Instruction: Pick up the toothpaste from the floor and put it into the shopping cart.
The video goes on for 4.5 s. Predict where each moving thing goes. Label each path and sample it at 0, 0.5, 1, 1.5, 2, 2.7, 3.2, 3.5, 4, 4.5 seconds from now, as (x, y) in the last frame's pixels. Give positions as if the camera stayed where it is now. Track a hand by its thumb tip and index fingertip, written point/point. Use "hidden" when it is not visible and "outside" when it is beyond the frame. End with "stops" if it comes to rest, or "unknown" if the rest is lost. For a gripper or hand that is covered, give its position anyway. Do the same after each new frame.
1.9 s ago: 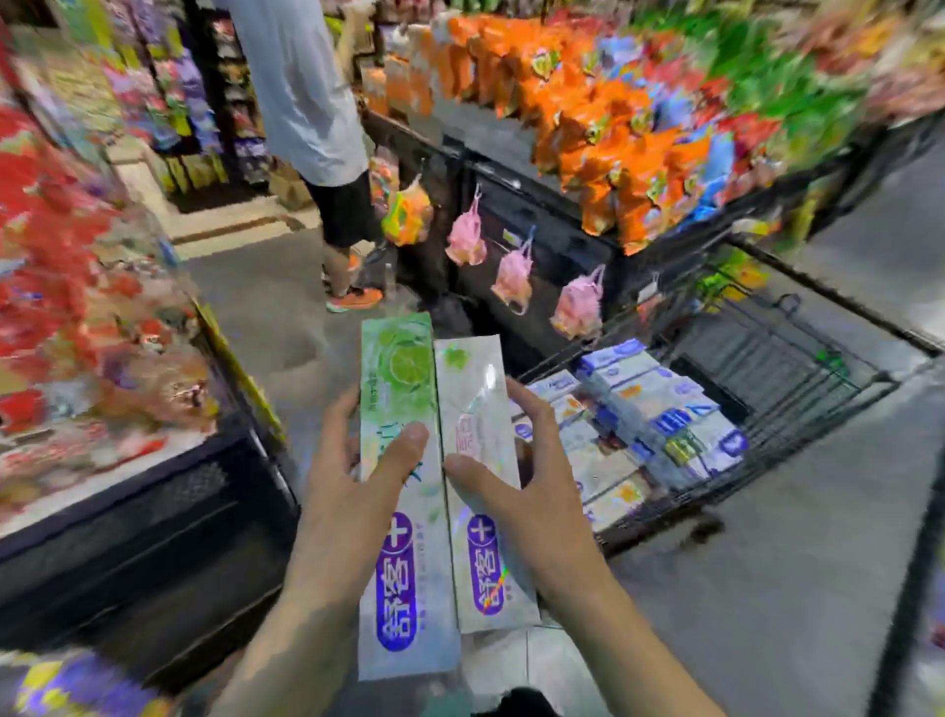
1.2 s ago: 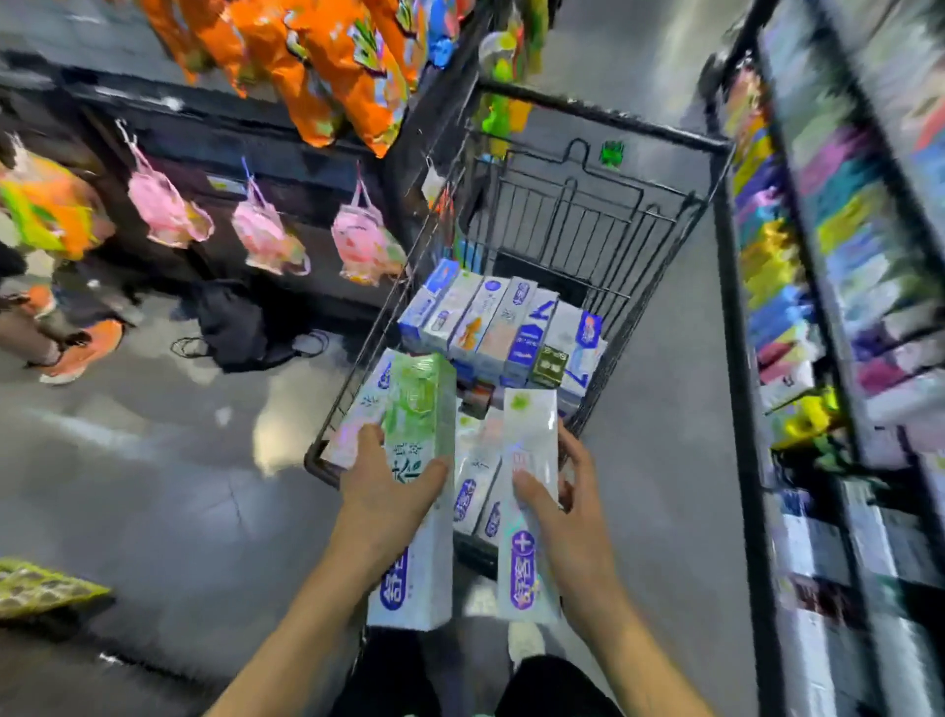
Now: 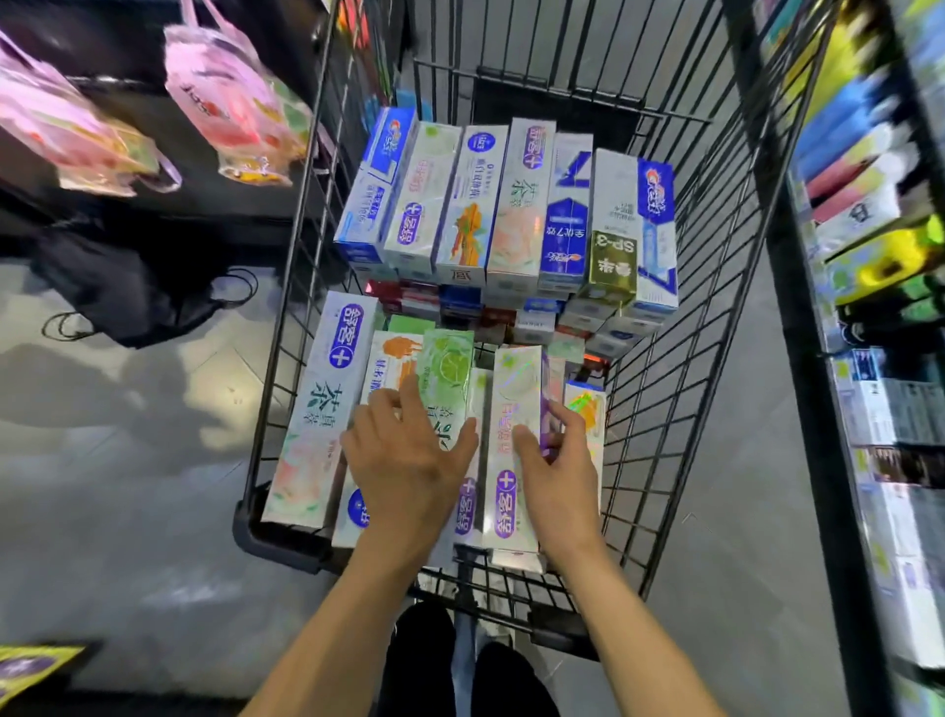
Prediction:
lime green toothpaste box: (440, 439) (433, 436) (433, 436) (435, 419) stops
white and purple toothpaste box: (515, 448) (486, 450) (487, 452) (485, 439) stops
left hand: (465, 418)/(405, 392) (434, 420)/(411, 387) (433, 423)/(412, 388) (434, 437)/(421, 396) outside unknown
right hand: (519, 425)/(538, 403) (495, 422)/(508, 428) (483, 433)/(512, 426) (537, 469)/(540, 459) outside unknown

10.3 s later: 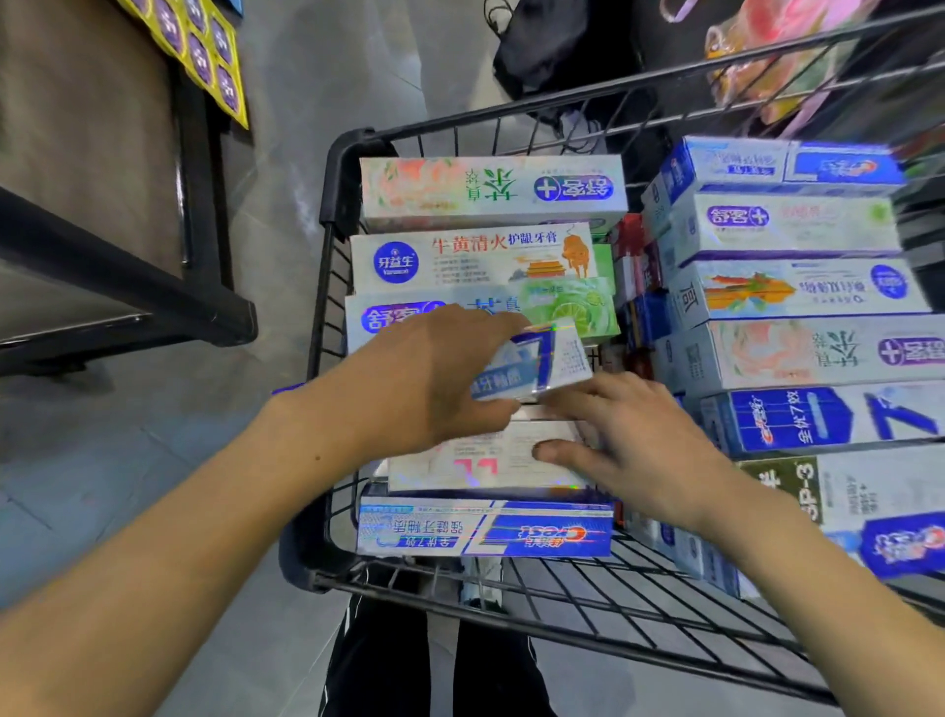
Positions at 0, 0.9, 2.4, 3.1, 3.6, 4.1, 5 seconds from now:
dark blue Crest toothpaste box: (436, 384) (478, 381) (553, 378) (473, 381) (427, 407) stops
left hand: (511, 405)/(522, 324) (489, 371)/(485, 318) (473, 372)/(451, 300) (472, 385)/(448, 310) (309, 424)/(281, 336) unknown
right hand: (538, 446)/(534, 406) (581, 362)/(586, 386) (663, 356)/(666, 347) (576, 365)/(588, 349) (427, 411)/(481, 322) unknown

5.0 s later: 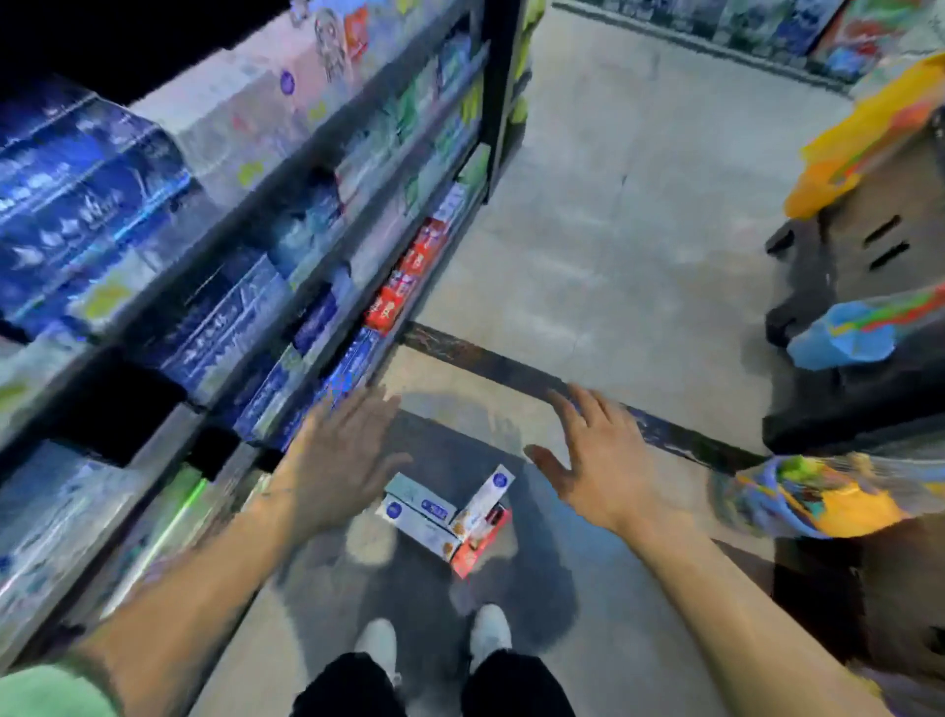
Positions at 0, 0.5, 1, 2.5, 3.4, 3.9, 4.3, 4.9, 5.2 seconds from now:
white toothpaste box with orange ox: (418, 528) (418, 528) (418, 528) (647, 311) hidden hidden hidden hidden hidden
left hand: (412, 440)/(386, 418) (407, 503)/(402, 476) (418, 503)/(407, 479) (560, 264)/(455, 267) unknown
right hand: (531, 447)/(553, 407) (447, 497)/(458, 471) (446, 510)/(455, 484) (548, 353)/(576, 304) unknown

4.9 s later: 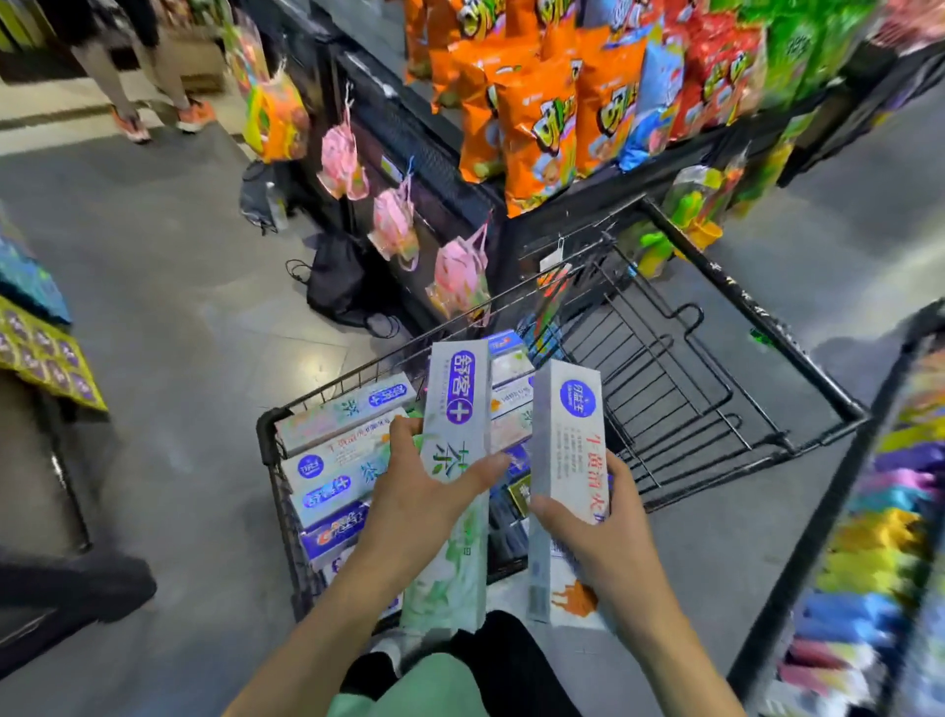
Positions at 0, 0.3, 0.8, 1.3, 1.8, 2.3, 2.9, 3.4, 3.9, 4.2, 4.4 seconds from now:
pale green tea toothpaste box: (450, 485) (448, 423) (423, 418) (474, 406) (489, 374) (505, 362) stops
white toothpaste box with orange ox: (571, 492) (546, 392) (483, 354) (476, 345) stops
left hand: (506, 455)/(444, 425) (484, 391)/(448, 380) (457, 400)/(436, 383) (503, 401)/(470, 370) (509, 377)/(499, 343) (387, 417)/(337, 397) unknown
right hand: (529, 513)/(572, 449) (544, 426)/(550, 378) (502, 370)/(486, 342) (511, 328)/(512, 322) (551, 347)/(547, 338) (440, 383)/(433, 361) outside unknown

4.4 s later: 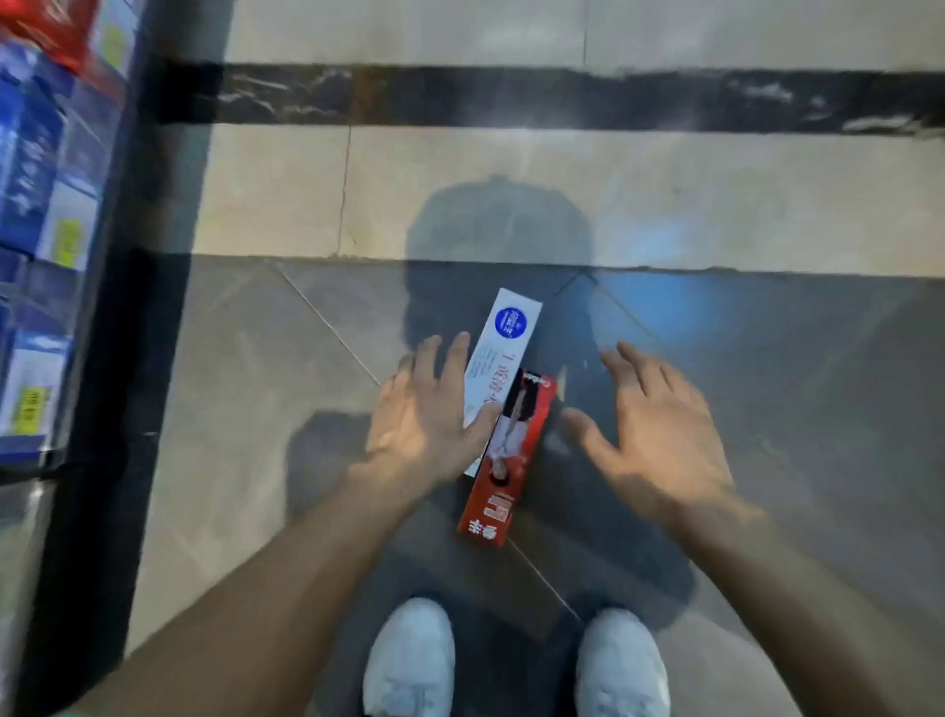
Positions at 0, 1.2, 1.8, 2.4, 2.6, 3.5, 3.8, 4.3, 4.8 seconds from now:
white toothpaste box with orange ox: (495, 377) (416, 387) hidden hidden hidden hidden hidden hidden hidden
red toothpaste box: (508, 457) (520, 412) hidden hidden hidden hidden hidden hidden hidden
left hand: (493, 395)/(455, 325) (451, 386)/(398, 351) unknown
right hand: (565, 401)/(605, 350) (487, 391)/(539, 401) unknown

